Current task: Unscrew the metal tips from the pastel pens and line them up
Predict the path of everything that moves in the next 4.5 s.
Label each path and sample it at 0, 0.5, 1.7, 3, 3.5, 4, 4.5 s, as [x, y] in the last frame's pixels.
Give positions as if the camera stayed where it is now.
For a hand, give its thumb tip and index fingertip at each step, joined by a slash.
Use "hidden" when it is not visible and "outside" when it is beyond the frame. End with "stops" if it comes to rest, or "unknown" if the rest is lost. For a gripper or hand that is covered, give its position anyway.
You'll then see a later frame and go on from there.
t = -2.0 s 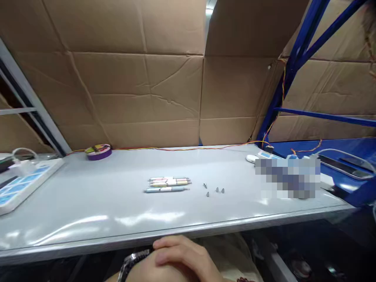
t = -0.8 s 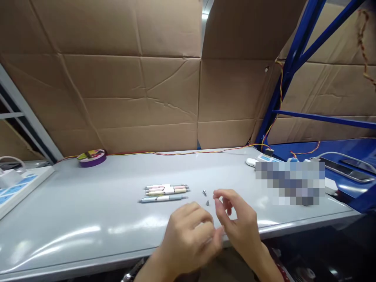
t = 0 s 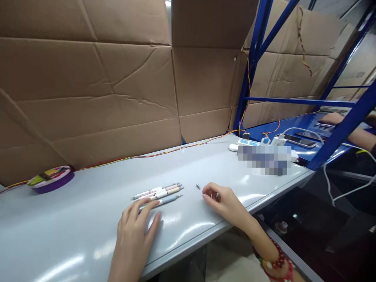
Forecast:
pastel blue pen: [160, 202] [162, 208] [166, 214] [168, 216] [168, 217] [169, 221] [216, 169]
small metal pen tip: [204, 193] [206, 194] [188, 206] [190, 203] [190, 204] hidden hidden
left hand: [158, 216]/[160, 205] [157, 215]/[161, 206] [162, 224]/[165, 214] [163, 221]/[169, 218] [164, 221]/[170, 219] [165, 225]/[169, 222] [159, 217]/[161, 202]
right hand: [207, 195]/[205, 197] [210, 197]/[208, 200] [194, 209]/[191, 207] [190, 208]/[188, 208] [190, 209]/[189, 212] [188, 213]/[200, 226] [236, 173]/[233, 178]

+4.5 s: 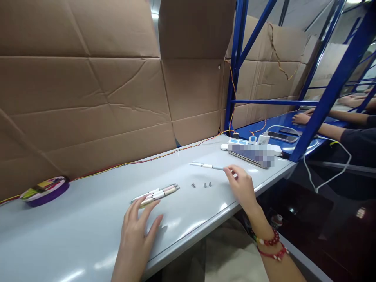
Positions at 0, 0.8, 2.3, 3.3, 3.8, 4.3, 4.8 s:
pastel cream pen: [159, 197] [162, 207] [171, 207] [171, 209] [171, 211] stops
small metal pen tip: [193, 186] hidden [192, 195] [191, 197] [191, 199] stops
left hand: [158, 215]/[159, 202] [157, 216]/[158, 212] [159, 214]/[164, 216] [159, 214]/[163, 221] [165, 218]/[163, 224] [162, 214]/[166, 220] [160, 215]/[163, 225]
right hand: [226, 169]/[224, 173] [194, 184]/[193, 188] [190, 197]/[187, 194] [190, 200]/[187, 197] [188, 202]/[186, 200] [186, 204]/[190, 213] [187, 205]/[184, 199]

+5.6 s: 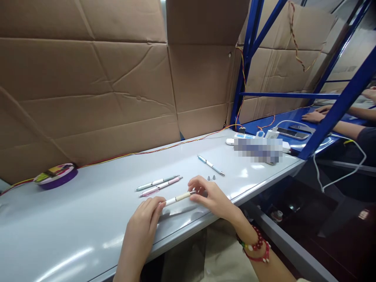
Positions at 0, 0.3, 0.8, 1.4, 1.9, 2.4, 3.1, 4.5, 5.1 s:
pastel cream pen: [173, 201] [174, 202] [192, 169] [208, 160] stops
pastel pink pen: [162, 186] [162, 186] [162, 186] [169, 202] [165, 196] [170, 199] [170, 199] [202, 163] [207, 163]
small metal pen tip: [209, 178] [209, 178] [209, 178] [201, 179] [195, 181] [189, 188] [191, 188] hidden hidden
left hand: [163, 202]/[167, 208] [166, 205]/[168, 207] [163, 202]/[158, 187] [164, 204]/[165, 202] [160, 201]/[163, 204] [165, 203]/[167, 208] [165, 203]/[167, 209] [166, 205]/[167, 199] [166, 204]/[166, 201]
right hand: [189, 196]/[189, 192] [191, 191]/[198, 204] [210, 172]/[211, 167] [209, 176]/[208, 176] [198, 181]/[194, 179] [191, 188]/[188, 186] [188, 191]/[186, 181] [225, 165]/[221, 163] [186, 181]/[172, 171]

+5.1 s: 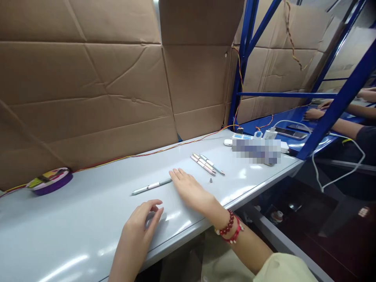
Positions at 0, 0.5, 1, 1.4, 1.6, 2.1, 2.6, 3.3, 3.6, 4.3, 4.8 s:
pastel green pen: [153, 186] [152, 202] [151, 212] [149, 216] [148, 215] [151, 215] [151, 215] [151, 217] [151, 218] [157, 208] [199, 170]
small metal pen tip: [211, 180] [211, 180] [211, 180] [194, 187] [179, 198] [176, 204] [175, 201] [176, 205] [177, 207] [181, 205] hidden
left hand: [160, 209]/[161, 206] [162, 212]/[163, 200] [160, 211]/[162, 208] [159, 211]/[161, 210] [160, 211]/[162, 210] [162, 214]/[164, 213] [164, 212]/[166, 211] [164, 215]/[165, 214] [165, 216]/[165, 215] [163, 215]/[160, 204] [160, 211]/[161, 206]
right hand: [182, 184]/[168, 174] [175, 197]/[169, 199] [187, 185]/[182, 179] [195, 186]/[194, 190] [180, 196]/[179, 198] [173, 208]/[171, 206] [172, 204]/[170, 204] [174, 207]/[175, 211] [172, 214]/[174, 209] [175, 209]/[174, 206] [200, 182]/[207, 160]

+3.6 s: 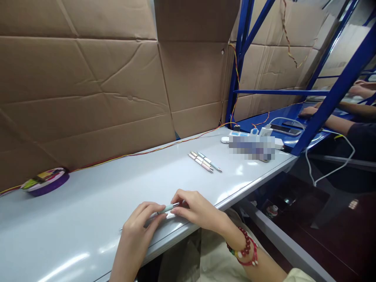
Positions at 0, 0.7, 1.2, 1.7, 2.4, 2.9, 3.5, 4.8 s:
pastel blue pen: [209, 162] [209, 162] [208, 159] [172, 181] [187, 172] stops
pastel cream pen: [202, 161] [202, 161] [202, 161] [161, 189] [162, 191] [159, 180] stops
pastel pink pen: [200, 163] [200, 163] [200, 164] [162, 196] [162, 194] [157, 187] stops
pastel green pen: [150, 215] [156, 206] [198, 168] [165, 201] [165, 200] [165, 203] [159, 207] [155, 207]
small metal pen tip: [176, 204] [179, 203] hidden hidden hidden hidden hidden [176, 194]
left hand: [164, 213]/[164, 212] [162, 213]/[159, 203] [160, 209]/[160, 204] [160, 208]/[158, 194] [152, 205]/[157, 198] [156, 206]/[157, 206] [162, 210]/[160, 209] [158, 206]/[164, 206]
right hand: [172, 211]/[173, 207] [174, 206]/[173, 203] [199, 180]/[205, 158] [189, 193]/[170, 197] [184, 190]/[184, 184] [184, 194]/[184, 190] [175, 190]/[181, 208] [171, 198]/[171, 198]

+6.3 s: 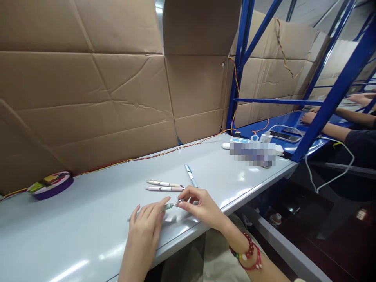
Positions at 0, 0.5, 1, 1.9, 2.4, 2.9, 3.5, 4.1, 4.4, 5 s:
pastel blue pen: [192, 176] [192, 176] [192, 176] [192, 176] [192, 176] [192, 176] [192, 176] [190, 178] [190, 180] [179, 210]
pastel green pen: [151, 212] [152, 218] [152, 219] [151, 220] [151, 220] [150, 220] [155, 217] [157, 217] [158, 213] [157, 204]
small metal pen tip: [179, 204] [178, 203] [179, 203] [205, 181] stops
left hand: [162, 213]/[170, 202] [164, 216]/[176, 203] [163, 216]/[176, 206] [161, 215]/[173, 206] [162, 213]/[175, 206] [163, 214]/[175, 206] [165, 214]/[171, 213] [174, 218]/[171, 218] [173, 217]/[173, 217] [171, 219]/[163, 205]
right hand: [178, 203]/[178, 202] [178, 206]/[177, 204] [178, 207]/[178, 205] [209, 183]/[203, 181] [206, 184]/[202, 181] [181, 203]/[178, 204] [189, 191]/[186, 188] [203, 184]/[203, 192] [209, 175]/[206, 189] [198, 186]/[205, 208]

